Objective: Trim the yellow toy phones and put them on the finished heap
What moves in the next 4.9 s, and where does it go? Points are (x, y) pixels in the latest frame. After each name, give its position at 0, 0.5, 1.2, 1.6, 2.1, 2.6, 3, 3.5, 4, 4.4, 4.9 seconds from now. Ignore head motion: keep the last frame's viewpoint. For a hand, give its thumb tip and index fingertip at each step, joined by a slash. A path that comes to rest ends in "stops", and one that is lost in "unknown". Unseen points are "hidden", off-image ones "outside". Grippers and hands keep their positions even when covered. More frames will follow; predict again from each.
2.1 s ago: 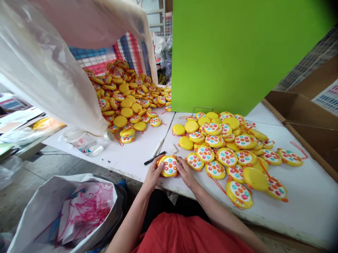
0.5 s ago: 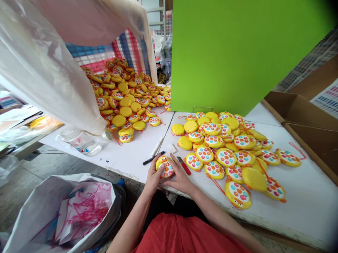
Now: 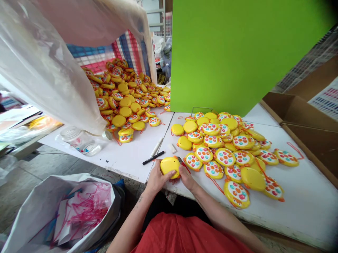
yellow toy phone: (170, 167) (199, 134) (218, 130) (218, 130) (218, 130) (218, 130) (218, 130) (218, 130) (218, 130) (218, 130) (218, 120)
yellow toy phone: (154, 122) (154, 122) (155, 118) (157, 120) (160, 151) (173, 168) (172, 168) (170, 168) (181, 160) (235, 118) (238, 123)
left hand: (174, 171)/(166, 162) (157, 159)/(158, 157) (159, 126)/(155, 119) (161, 124)/(156, 124) (149, 150)/(157, 146) (171, 169)/(164, 155) (172, 169)/(165, 155) (166, 163)/(168, 159) (169, 169)/(163, 154) (170, 167)/(168, 158) (170, 168)/(170, 161)
right hand: (179, 165)/(170, 177) (202, 140)/(190, 137) (155, 170)/(149, 169) (157, 166)/(153, 153) (165, 162)/(164, 148) (178, 160)/(173, 156) (181, 162)/(173, 157) (175, 166)/(172, 157) (182, 158)/(180, 150) (208, 131)/(214, 121) (215, 124)/(217, 116)

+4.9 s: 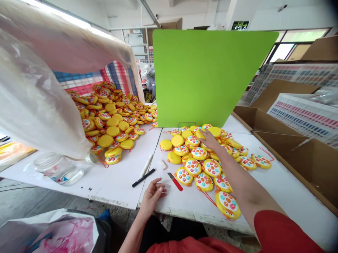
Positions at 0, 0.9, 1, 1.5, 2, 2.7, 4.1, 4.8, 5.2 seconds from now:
yellow toy phone: (113, 152) (115, 152) (118, 153) (152, 184) (153, 181) (155, 181) (151, 144) stops
yellow toy phone: (127, 144) (127, 144) (127, 144) (127, 144) (127, 144) (127, 144) (148, 159) (136, 189) (158, 203)
red-handled trimming knife: (175, 182) (175, 182) (175, 182) (175, 182) (175, 182) (175, 182) (175, 182) (175, 182) (172, 190)
black pen: (144, 178) (144, 178) (144, 178) (144, 178) (144, 178) (144, 178) (160, 194) (148, 170) (146, 175)
left hand: (162, 187)/(161, 180) (118, 156)/(116, 149) (120, 155)/(119, 149) (149, 178)/(148, 174) (158, 188)/(145, 171) (159, 192)/(149, 171) (151, 160)/(144, 154) (136, 189)/(131, 179) (161, 206)/(154, 190)
right hand: (200, 138)/(200, 130) (153, 187)/(147, 187) (153, 187)/(147, 186) (157, 181)/(155, 173) (159, 179)/(157, 174) (158, 187)/(152, 186) (173, 179)/(168, 176) (154, 177)/(149, 175) (174, 194)/(167, 189)

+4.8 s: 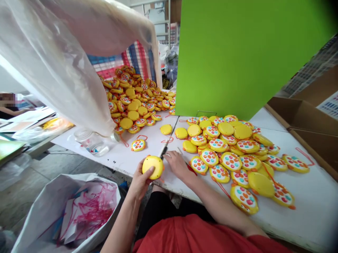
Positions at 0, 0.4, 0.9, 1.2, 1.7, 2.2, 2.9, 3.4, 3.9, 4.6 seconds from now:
yellow toy phone: (153, 167) (171, 182) (171, 185) (170, 190) (169, 191) (169, 188) (171, 192) (176, 198) (187, 214) (188, 217)
red-handled trimming knife: (189, 167) (185, 173) (188, 181) (185, 182) (188, 167) (188, 167) (184, 176) (188, 184) (194, 205) (191, 208)
left hand: (154, 167)/(148, 157) (176, 185)/(169, 171) (177, 193)/(169, 177) (169, 183)/(169, 180) (166, 179)/(168, 184) (167, 185)/(166, 174) (175, 197)/(173, 181) (183, 205)/(180, 190) (195, 229)/(195, 206) (195, 233)/(195, 211)
right hand: (169, 160)/(164, 157) (187, 178)/(180, 172) (191, 184)/(187, 179) (187, 182)/(185, 183) (174, 193)/(171, 178) (181, 182)/(176, 176) (186, 175)/(182, 168) (189, 184)/(184, 185) (198, 208)/(187, 205) (199, 211)/(189, 210)

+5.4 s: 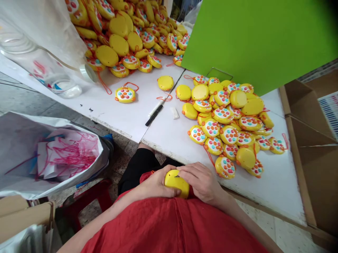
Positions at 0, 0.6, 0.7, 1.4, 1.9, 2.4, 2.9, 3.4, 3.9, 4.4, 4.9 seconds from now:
yellow toy phone: (177, 183) (176, 183) (176, 183) (170, 168) stops
red-handled trimming knife: (182, 176) (181, 175) (180, 174) (181, 165) (181, 165) (181, 163) stops
left hand: (178, 195)/(180, 175) (178, 194)/(180, 174) (178, 194)/(180, 174) (178, 176)/(171, 155) (178, 175)/(171, 157) stops
right hand: (187, 176)/(177, 176) (186, 176)/(176, 176) (187, 176)/(176, 176) (183, 167)/(177, 163) (182, 167)/(176, 164) (182, 164)/(177, 162) (181, 164)/(177, 162) (183, 163)/(179, 162) stops

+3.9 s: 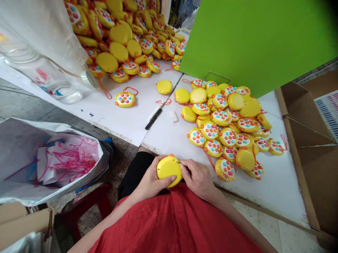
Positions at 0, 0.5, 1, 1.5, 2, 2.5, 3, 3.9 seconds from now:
yellow toy phone: (169, 171) (169, 171) (169, 171) (169, 170) (170, 170) (169, 170) (170, 172) (167, 164)
red-handled trimming knife: (183, 164) (183, 165) (183, 164) (183, 165) (183, 163) (182, 164) (183, 164) (180, 157)
left hand: (177, 178)/(169, 159) (177, 178)/(169, 159) (177, 177)/(170, 158) (177, 177)/(170, 158) (177, 176)/(169, 158) (177, 177)/(169, 158) (177, 178)/(169, 159) (173, 166)/(165, 155)
right hand: (184, 166)/(180, 166) (183, 167)/(180, 166) (183, 166)/(180, 167) (183, 166)/(180, 167) (184, 165)/(181, 166) (182, 166)/(180, 167) (184, 166)/(181, 168) (180, 157)/(176, 156)

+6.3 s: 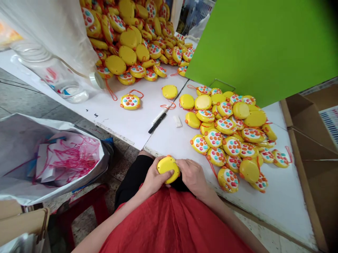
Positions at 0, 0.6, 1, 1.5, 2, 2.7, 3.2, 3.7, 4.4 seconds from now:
right hand: (181, 166)/(176, 166) (180, 166)/(176, 166) (180, 163)/(178, 166) (179, 164)/(177, 166) (177, 163)/(171, 163) (167, 165)/(163, 164) (169, 163)/(163, 161) (168, 165)/(163, 165) (168, 165)/(162, 164)

